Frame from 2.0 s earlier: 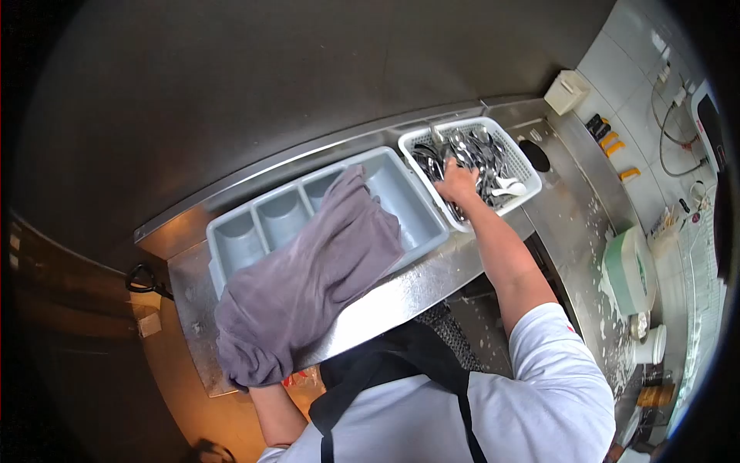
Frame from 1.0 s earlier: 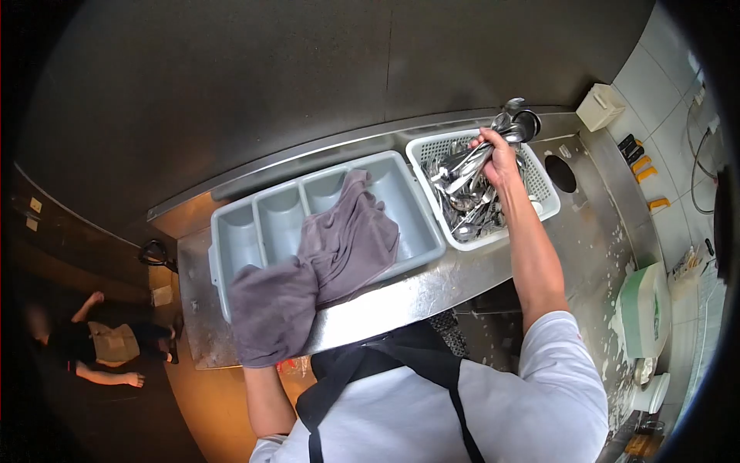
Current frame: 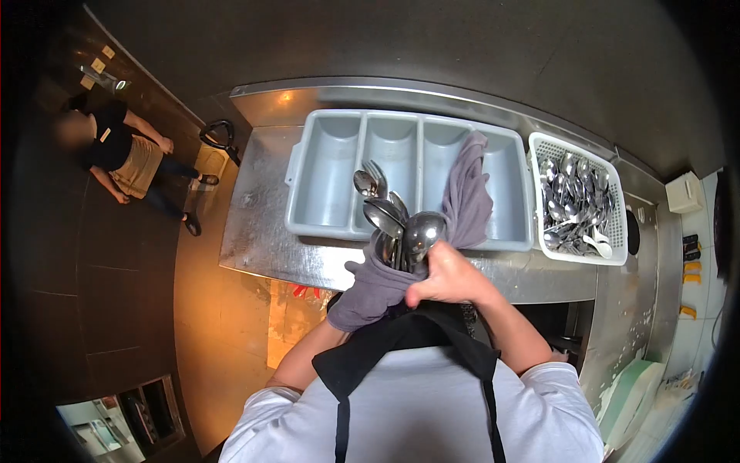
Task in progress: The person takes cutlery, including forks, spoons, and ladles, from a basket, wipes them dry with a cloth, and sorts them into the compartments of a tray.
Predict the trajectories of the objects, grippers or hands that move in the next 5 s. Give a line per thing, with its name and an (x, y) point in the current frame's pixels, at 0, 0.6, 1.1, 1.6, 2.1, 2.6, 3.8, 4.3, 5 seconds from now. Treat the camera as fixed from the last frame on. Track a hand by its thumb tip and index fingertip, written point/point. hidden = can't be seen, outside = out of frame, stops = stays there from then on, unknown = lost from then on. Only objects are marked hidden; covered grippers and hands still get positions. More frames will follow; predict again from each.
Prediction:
purple-grey cloth: (387, 275) (392, 286) (400, 286) (383, 242) (358, 249) (464, 242) (325, 266) (326, 266) (337, 296)
bunch of metal cutlery: (397, 231) (396, 242) (399, 238) (243, 115) (105, 200) (246, 242) (311, 224) (299, 223) (303, 271)
metal fork: hidden hidden hidden hidden hidden hidden (338, 250) (356, 215) (318, 176)
small steel ladle: (424, 235) (415, 242) (413, 237) hidden hidden hidden (336, 229) (325, 223) (318, 256)
left hand: (415, 284)/(426, 251) (423, 274)/(432, 241) (424, 276)/(430, 242) (261, 215)/(245, 158) (153, 271)/(119, 226) (259, 285)/(263, 261) (318, 274)/(319, 266) (324, 275)/(327, 268) (328, 311)/(324, 305)
right hand: (408, 300)/(400, 231) (436, 245)/(409, 200) (441, 263)/(445, 196) (512, 260)/(472, 235) (522, 265)/(515, 244) (534, 203)/(522, 188) (370, 194)/(376, 193) (353, 210)/(353, 198) (336, 273)/(322, 250)

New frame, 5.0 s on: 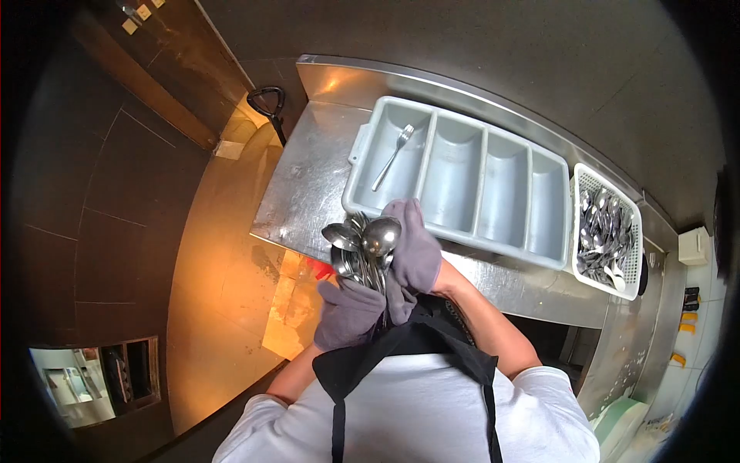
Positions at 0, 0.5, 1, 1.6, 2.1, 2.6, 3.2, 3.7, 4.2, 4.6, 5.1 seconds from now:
purple-grey cloth: (393, 284) (385, 279) (394, 269) (377, 267) (382, 267) (399, 273) (389, 276) (412, 275) (403, 260) (408, 275) (421, 282)
bunch of metal cutlery: (361, 252) (374, 230) (377, 224) (347, 214) (368, 220) (378, 227) (393, 220) (403, 223) (403, 205) (398, 230) (406, 230)
metal fork: hidden hidden (418, 236) (417, 180) (401, 163) stops
metal spoon: hidden hidden hidden hidden hidden (413, 239) (433, 227) (448, 218) (467, 192) (444, 180) (444, 180)
small steel ladle: (380, 240) (398, 224) (401, 218) (366, 203) (389, 211) (401, 222) (422, 217) (433, 225) (431, 201) (420, 249) (445, 259)
left hand: (381, 298)/(377, 291) (391, 285)/(393, 275) (392, 282)/(397, 270) (373, 261)/(373, 250) (383, 276)/(385, 275) (401, 293)/(394, 277) (418, 289)/(416, 281) (409, 282)/(418, 276) (417, 265)/(426, 257) (408, 289)/(403, 272) (416, 299)/(412, 293)
right hand: (395, 261)/(385, 234) (416, 220)/(417, 207) (434, 191)/(432, 187) (397, 214)/(389, 212) (386, 248)/(390, 230) (431, 229)/(432, 210) (427, 215)/(424, 205) (502, 192)/(490, 182) (441, 224)/(438, 219) (440, 247)/(443, 219) (474, 238)/(482, 219)

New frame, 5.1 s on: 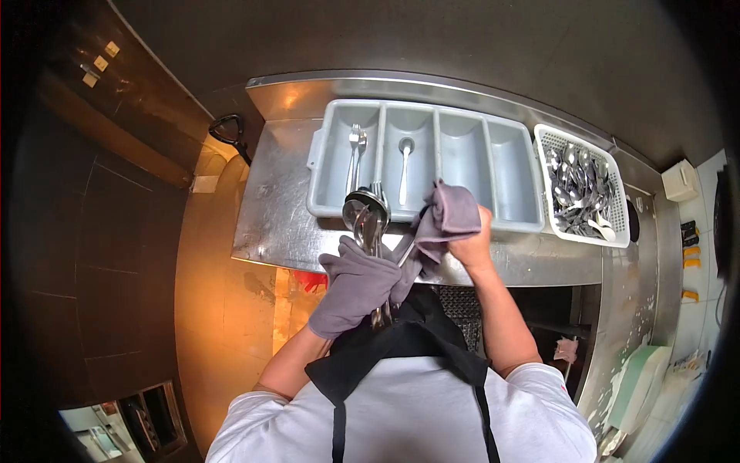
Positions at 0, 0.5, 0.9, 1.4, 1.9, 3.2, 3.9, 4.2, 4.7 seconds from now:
purple-grey cloth: (391, 269) (446, 264) (447, 273) (449, 303) (462, 304) (435, 294) (349, 282) (354, 300) (382, 285)
bunch of metal cutlery: (368, 222) (436, 210) (478, 227) (446, 261) (447, 263) (405, 260) (328, 239) (329, 273) (377, 230)
small steel ladle: (414, 243) (495, 219) (535, 238) (504, 174) stops
metal fork: hidden hidden hidden hidden hidden (451, 254) (360, 186) (357, 162) (357, 162)
long slim metal spoon: hidden hidden hidden hidden hidden (435, 234) (390, 261) (367, 275) (456, 208)
metal fork: hidden hidden hidden hidden hidden (420, 250) (342, 229) (347, 260) (394, 231)
left hand: (391, 287)/(387, 282) (446, 272)/(441, 271) (472, 280)/(465, 282) (450, 309)/(448, 303) (442, 312)/(441, 306) (397, 285)/(410, 282) (350, 281)/(346, 279) (376, 328)/(366, 323) (403, 285)/(396, 286)
right hand: (434, 216)/(438, 196) (525, 225)/(508, 210) (523, 243)/(508, 238) (498, 260)/(484, 252) (481, 284)/(483, 255) (508, 218)/(499, 211) (370, 224)/(360, 224) (374, 219)/(368, 200) (424, 247)/(420, 254)

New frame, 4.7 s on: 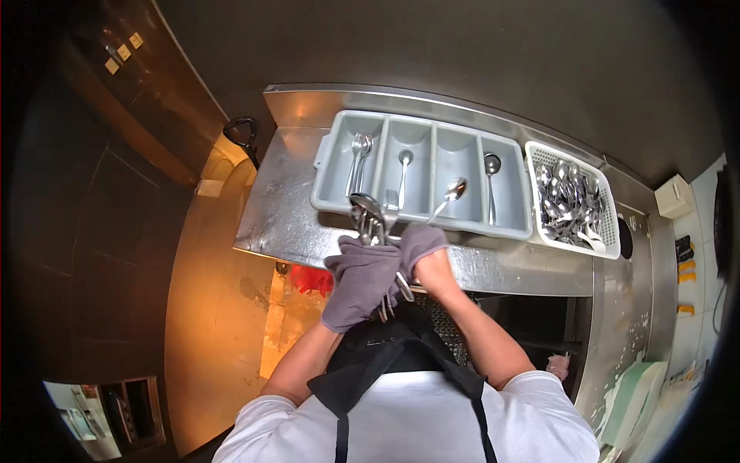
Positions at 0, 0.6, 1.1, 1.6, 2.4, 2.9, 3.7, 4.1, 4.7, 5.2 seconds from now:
purple-grey cloth: (373, 272) (412, 278) (388, 272) (358, 283) (350, 276) (374, 278) (380, 273) (390, 271) (401, 281) (408, 280)
bunch of metal cutlery: (372, 222) (418, 242) (359, 248) (357, 240) (344, 251) (359, 254) (372, 240) (378, 234) (415, 257) (422, 246)
long slim metal spoon: (444, 203) (488, 190) (488, 190) (488, 190) (488, 190) (488, 190) (488, 190) (488, 190) (488, 190) hidden
metal fork: (388, 226) hidden hidden (398, 202) (356, 164) (356, 164) hidden hidden hidden hidden
small steel ladle: hidden hidden hidden (358, 226) (369, 220) (386, 227) (398, 223) (397, 222) (440, 216) (471, 213)
left hand: (393, 275)/(387, 276) (424, 295)/(416, 293) (386, 289)/(382, 292) (370, 279)/(371, 277) (361, 282)/(362, 272) (376, 287)/(380, 283) (397, 284)/(392, 269) (401, 270)/(404, 267) (420, 287)/(406, 265) (426, 297)/(421, 273)
right hand: (414, 236)/(410, 244) (441, 243)/(439, 232) (407, 246)/(407, 232) (373, 251)/(372, 242) (360, 237)/(364, 217) (385, 252)/(388, 210) (405, 229)/(404, 218) (410, 234)/(412, 227) (439, 222)/(443, 220) (455, 225)/(449, 223)

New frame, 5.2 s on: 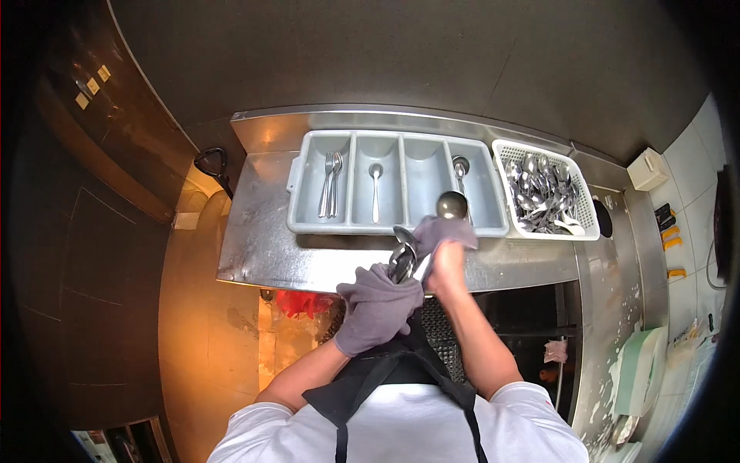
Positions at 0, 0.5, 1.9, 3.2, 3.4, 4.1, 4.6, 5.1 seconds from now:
purple-grey cloth: (393, 292) (405, 284) (415, 298) (410, 293) (412, 291) (353, 298) (359, 287) (345, 294)
bunch of metal cutlery: (402, 257) (412, 243) (430, 269) (430, 260) (423, 262) (357, 252) (356, 244) (336, 251)
small steel ladle: (446, 218) (465, 204) (464, 183) stops
small steel ladle: hidden (411, 235) (450, 238) (465, 179) stops
metal spoon: hidden hidden hidden hidden (434, 268) (379, 186) stops
metal spoon: hidden hidden hidden hidden hidden hidden (385, 252) (375, 206)
left hand: (413, 306)/(405, 283) (429, 284)/(437, 281) (433, 312)/(426, 290) (432, 294)/(430, 287) (428, 286)/(421, 283) (368, 292)/(358, 287) (371, 302)/(373, 283) (360, 285)/(360, 281)
right hand: (432, 232)/(426, 230) (445, 229)/(437, 231) (453, 243)/(456, 241) (440, 262)/(438, 246) (466, 229)/(459, 233) (365, 256)/(361, 253) (391, 220)/(385, 230) (364, 247)/(355, 245)

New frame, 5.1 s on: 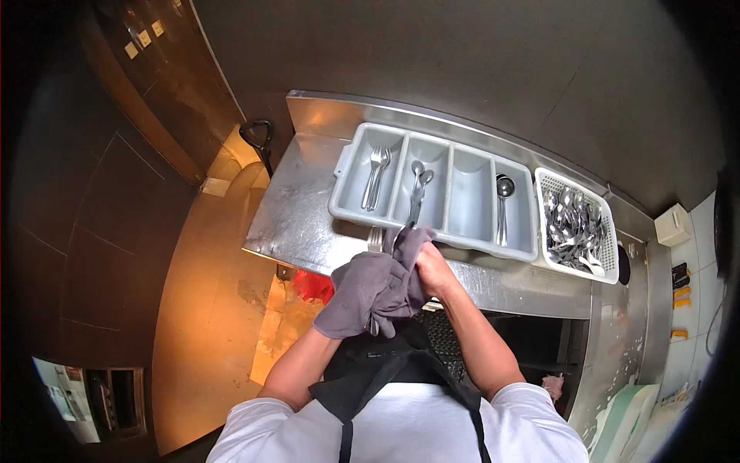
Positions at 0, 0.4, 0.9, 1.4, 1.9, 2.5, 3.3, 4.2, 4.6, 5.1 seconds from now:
purple-grey cloth: (376, 287) (387, 290) (405, 294) (393, 297) (365, 250) (430, 233) (469, 243) (491, 229) (472, 211) (466, 226)
bunch of metal cutlery: (377, 243) (396, 256) hidden hidden hidden hidden hidden hidden hidden hidden
metal spoon: (415, 208) (414, 188) stops
large metal spoon: hidden (434, 219) (460, 194) stops
metal fork: hidden hidden (422, 250) (431, 235) (372, 178) (380, 169) stops
white ceramic soup spoon: (592, 267) (592, 267) (592, 267) (592, 267) (592, 267) (592, 267) (592, 264) (526, 206) (478, 214) (465, 180)
left hand: (394, 281)/(394, 277) (412, 308)/(405, 301) (436, 301)/(429, 293) (425, 288)/(417, 300) (395, 233)/(383, 235) (374, 205)/(374, 186) (424, 205)/(416, 183) (493, 197)/(492, 191) (489, 182)/(486, 181) (481, 201)/(480, 203)
right hand: (404, 245)/(394, 241) (424, 242)/(415, 247) (438, 265)/(434, 253) (427, 252)/(417, 258) (418, 253)/(414, 240) (546, 284)/(535, 273) (599, 270)/(604, 259) (548, 225)/(546, 215) (479, 225)/(475, 218) (475, 223)/(470, 230)

